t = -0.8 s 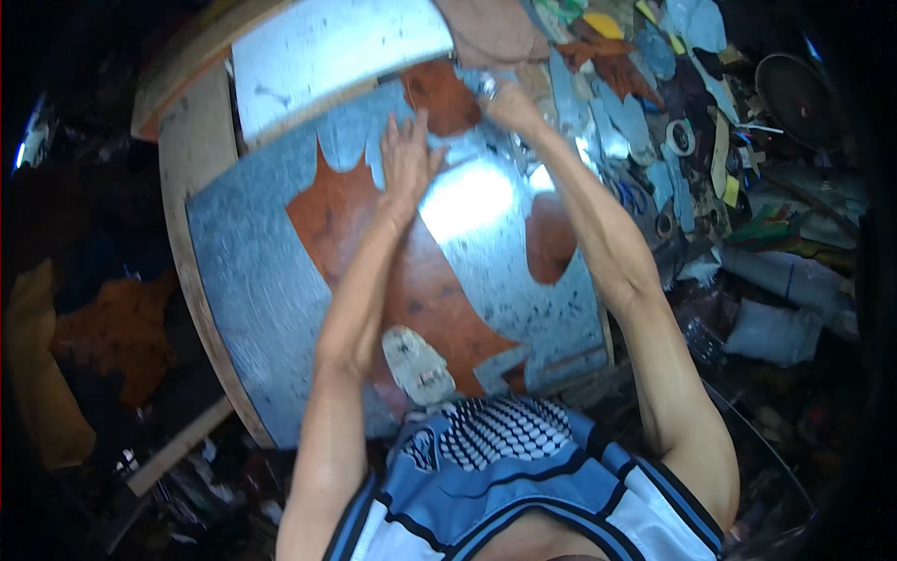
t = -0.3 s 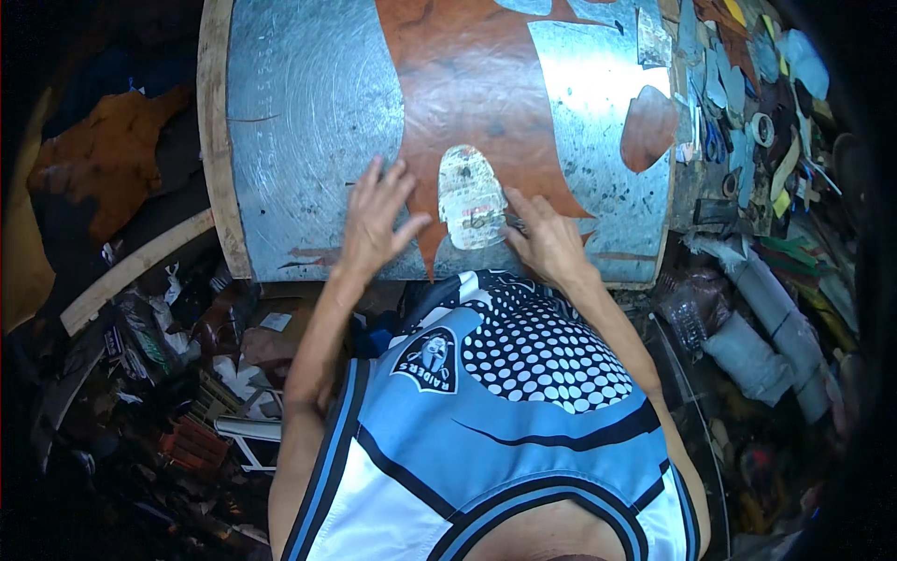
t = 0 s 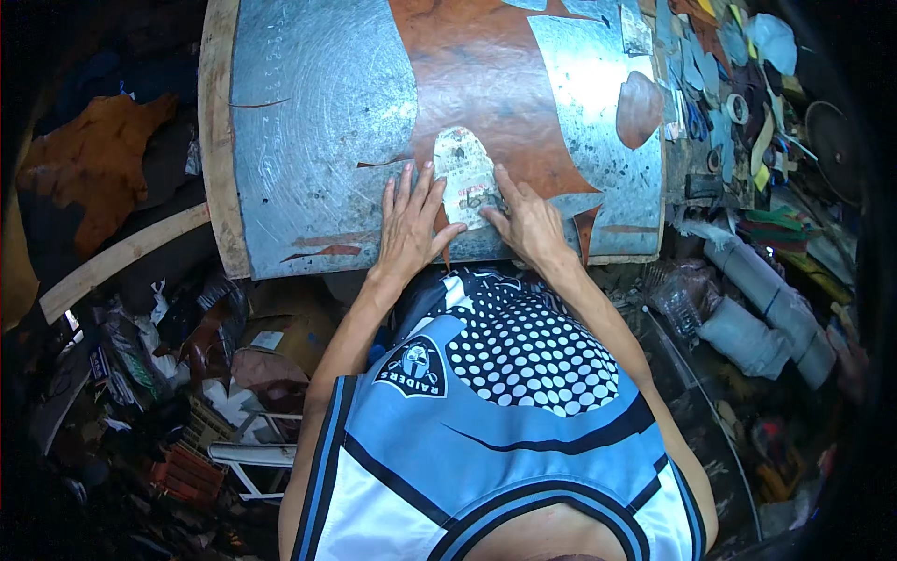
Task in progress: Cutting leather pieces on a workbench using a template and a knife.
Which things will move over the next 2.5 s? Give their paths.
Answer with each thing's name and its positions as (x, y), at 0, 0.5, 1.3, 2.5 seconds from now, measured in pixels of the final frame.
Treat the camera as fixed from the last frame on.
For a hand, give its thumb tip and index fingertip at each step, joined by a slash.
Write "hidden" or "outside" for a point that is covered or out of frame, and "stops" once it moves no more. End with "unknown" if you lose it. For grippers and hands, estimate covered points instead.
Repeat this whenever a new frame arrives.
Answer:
white paper template: (465, 177) (453, 151) (570, 262) (462, 149)
left hand: (460, 227)/(443, 178) (418, 167)/(397, 124) (456, 166)/(438, 115) (446, 192)/(427, 141)
right hand: (488, 212)/(503, 165) (483, 263)/(494, 236) (610, 278)/(616, 264) (489, 194)/(493, 158)

